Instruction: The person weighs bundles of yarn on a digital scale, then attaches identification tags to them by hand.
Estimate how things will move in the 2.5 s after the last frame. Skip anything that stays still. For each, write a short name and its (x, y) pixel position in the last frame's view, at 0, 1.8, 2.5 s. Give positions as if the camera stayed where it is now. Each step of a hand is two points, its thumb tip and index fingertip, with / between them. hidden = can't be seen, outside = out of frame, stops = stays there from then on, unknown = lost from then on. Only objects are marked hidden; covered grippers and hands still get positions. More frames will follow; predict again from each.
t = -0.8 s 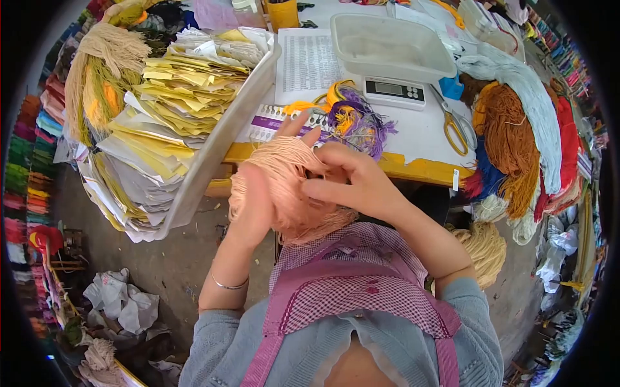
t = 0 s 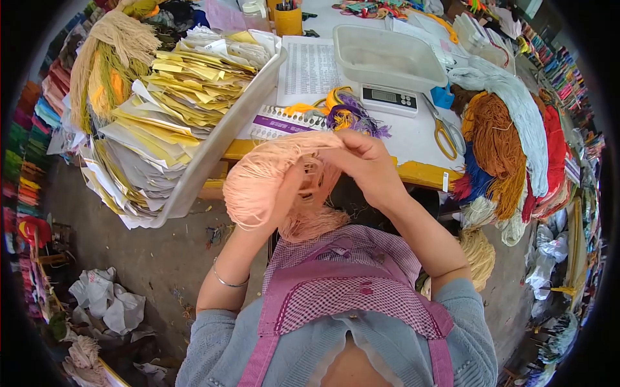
large peach yarn bundle: (263, 182) (214, 279) (262, 230)
small peach yarn skein: (325, 160) (394, 39) (396, 59)
left hand: (297, 167)/(299, 150) (186, 264)/(188, 278) (282, 249)/(284, 182)
right hand: (324, 156)/(319, 153) outside (339, 188)/(334, 179)

